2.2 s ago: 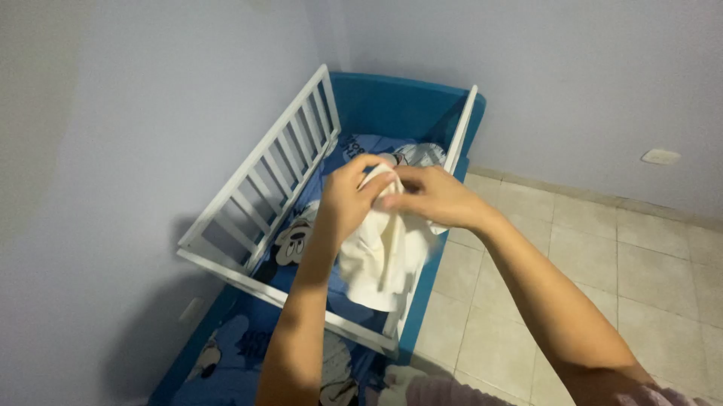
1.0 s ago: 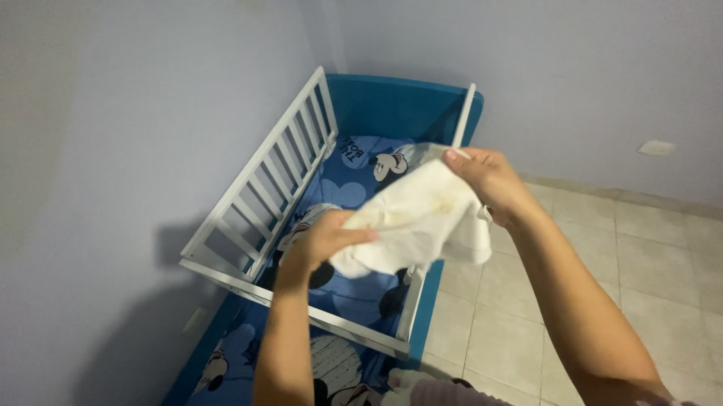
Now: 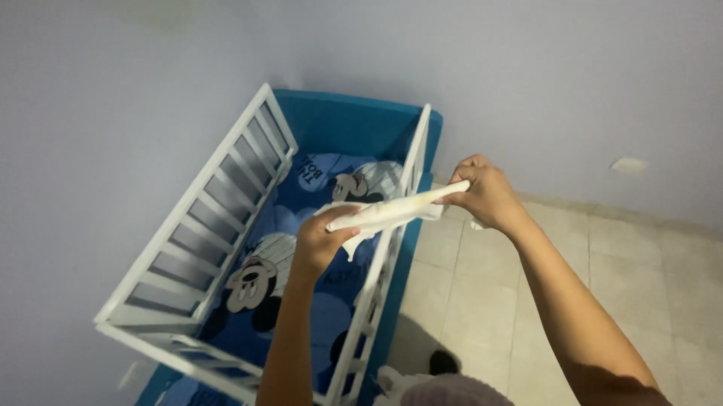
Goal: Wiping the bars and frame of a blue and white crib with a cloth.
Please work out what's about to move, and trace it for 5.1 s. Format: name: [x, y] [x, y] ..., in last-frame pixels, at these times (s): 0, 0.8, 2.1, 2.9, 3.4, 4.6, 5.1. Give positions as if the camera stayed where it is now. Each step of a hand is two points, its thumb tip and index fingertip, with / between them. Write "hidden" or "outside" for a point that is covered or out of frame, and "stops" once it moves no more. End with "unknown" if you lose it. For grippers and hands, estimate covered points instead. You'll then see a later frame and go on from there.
white cleaning cloth: [393, 211] [445, 173] [431, 80] [418, 96] [418, 89] [397, 82] [387, 76]
left hand: [358, 231]/[357, 210] [436, 175]/[427, 163] [418, 91]/[413, 96] [458, 128]/[453, 138] [454, 119]/[453, 124] [453, 112]/[453, 116] [451, 108]/[447, 113]
right hand: [440, 200]/[450, 189] [441, 125]/[447, 121] [432, 62]/[430, 63] [411, 97]/[416, 86] [407, 92]/[404, 80] [403, 92]/[391, 79] [394, 88]/[380, 73]

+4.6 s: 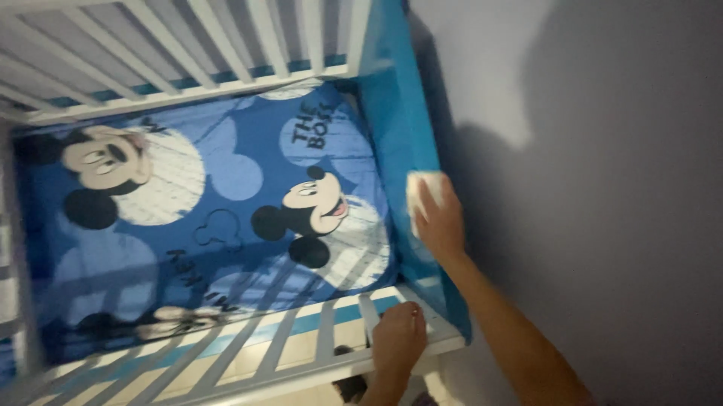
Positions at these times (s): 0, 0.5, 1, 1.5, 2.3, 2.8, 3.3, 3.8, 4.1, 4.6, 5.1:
white cleaning cloth: [425, 192] [420, 172] [419, 178] [400, 72] [408, 97] [389, 33] [391, 39] [404, 105] [387, 46] [399, 101] [383, 22]
left hand: [419, 313]/[416, 313] [420, 308]/[414, 304] [419, 305]/[411, 300] [448, 154]/[408, 145] [444, 148]/[407, 146] [439, 152]/[403, 142] [440, 153]/[403, 144] [437, 150]/[410, 148] [437, 151]/[400, 144] [431, 160]/[397, 155] [435, 154]/[398, 143]
right hand: [419, 209]/[421, 180] [413, 194]/[413, 161] [412, 200]/[403, 175] [392, 101]/[382, 70] [398, 131]/[390, 101] [383, 68]/[376, 38] [380, 68]/[375, 39] [396, 136]/[387, 106] [379, 76]/[374, 47] [389, 130]/[382, 102] [377, 54]/[370, 28]

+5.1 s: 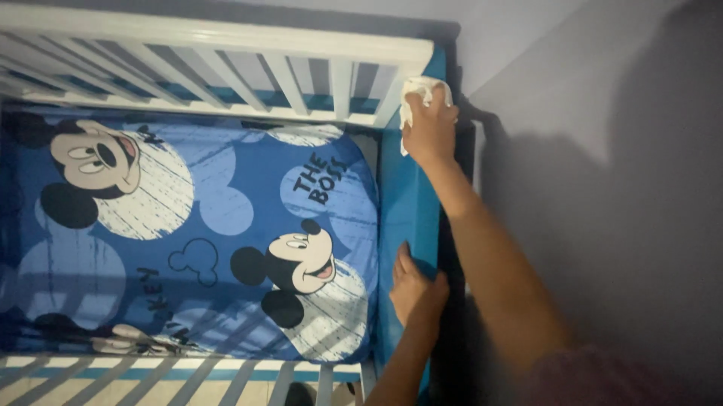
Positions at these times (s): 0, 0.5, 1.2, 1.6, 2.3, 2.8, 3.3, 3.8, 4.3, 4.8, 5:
white cleaning cloth: [423, 98] [416, 174] [416, 202] [419, 94] [418, 97] [417, 145] [416, 209] [417, 97] [418, 195] [422, 143] [417, 225]
left hand: [438, 270]/[400, 242] [440, 264]/[401, 245] [437, 270]/[401, 249] [435, 271]/[399, 243] [437, 272]/[401, 243] [440, 271]/[402, 244] [436, 271]/[405, 249] [438, 275]/[401, 245] [442, 272]/[402, 250] [440, 283]/[404, 253] [443, 277]/[409, 255]
right hand: [406, 130]/[406, 100] [400, 199]/[402, 171] [397, 228]/[400, 200] [402, 121]/[405, 95] [404, 124]/[404, 98] [401, 171]/[402, 145] [398, 238]/[400, 208] [405, 122]/[406, 93] [400, 219]/[402, 192] [406, 172]/[411, 145] [401, 249]/[403, 223]

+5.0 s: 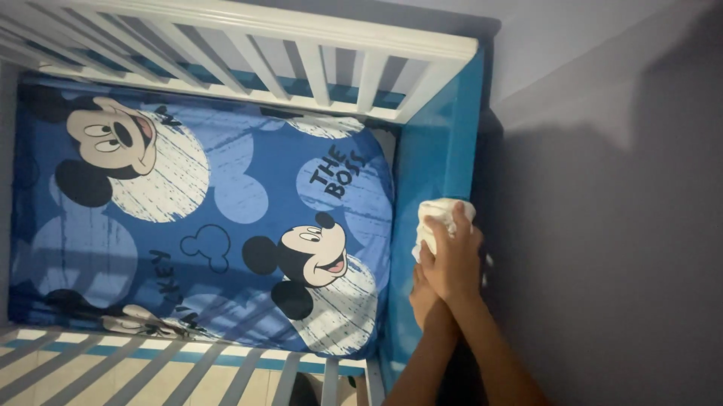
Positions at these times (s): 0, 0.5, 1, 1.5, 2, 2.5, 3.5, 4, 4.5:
white cleaning cloth: [442, 219] [456, 113] [447, 172] [446, 191] [456, 99] [448, 215] [454, 145] [444, 215] [457, 103]
left hand: [464, 272]/[430, 248] [460, 276]/[426, 244] [465, 274]/[424, 243] [471, 272]/[430, 244] [463, 278]/[426, 243] [468, 283]/[431, 249] [468, 287]/[429, 254] [463, 281]/[431, 252] [461, 282]/[426, 249]
right hand: [423, 242]/[427, 216] [435, 143]/[440, 114] [428, 191]/[435, 170] [426, 216]/[433, 189] [438, 124]/[446, 100] [426, 241]/[430, 216] [438, 168]/[449, 139] [425, 239]/[430, 215] [444, 120]/[452, 98]

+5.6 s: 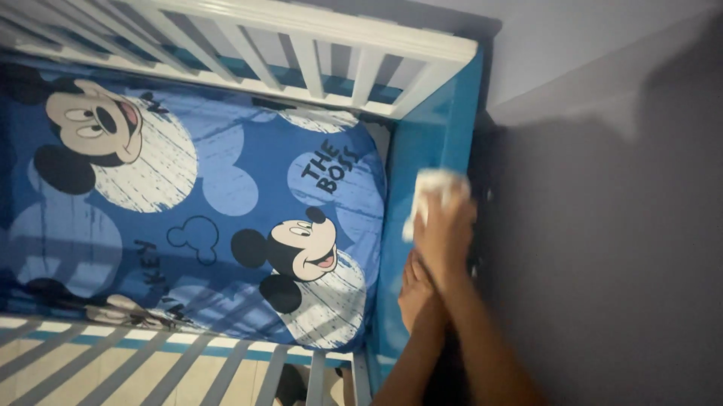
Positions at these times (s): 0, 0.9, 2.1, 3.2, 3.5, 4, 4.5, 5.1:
white cleaning cloth: [436, 192] [430, 168] outside [443, 153] [424, 205] outside outside outside
left hand: [453, 275]/[417, 250] [441, 272]/[408, 245] outside [442, 350]/[407, 312] [433, 336]/[401, 303] outside outside outside
right hand: [418, 216]/[425, 192] [415, 190]/[421, 164] outside [427, 162]/[435, 142] [410, 224]/[415, 206] outside/[381, 404] outside outside

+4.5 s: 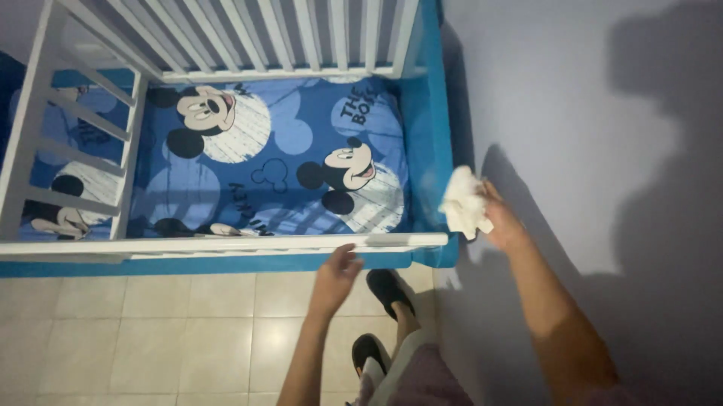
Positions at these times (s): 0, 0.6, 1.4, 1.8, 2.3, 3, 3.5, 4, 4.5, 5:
white cleaning cloth: [465, 203] [382, 263] [216, 270] [270, 272] [159, 277] [32, 294] [136, 267] [249, 266] [96, 279] [20, 275]
left hand: [362, 261]/[354, 245] [249, 261]/[233, 267] [286, 351]/[290, 348] [220, 296]/[223, 293] [153, 285]/[149, 289] [145, 298]/[150, 297] [153, 306]/[156, 303] [223, 277]/[224, 274] [156, 321]/[159, 318] [101, 342]/[107, 339]
right hand: [458, 198]/[455, 192] [386, 275]/[377, 266] [224, 281]/[200, 260] [277, 280]/[256, 260] [173, 277]/[149, 265] [37, 297]/[8, 281] [140, 271]/[118, 253] [257, 276]/[242, 255] [99, 287]/[86, 264] [23, 281]/[8, 260]

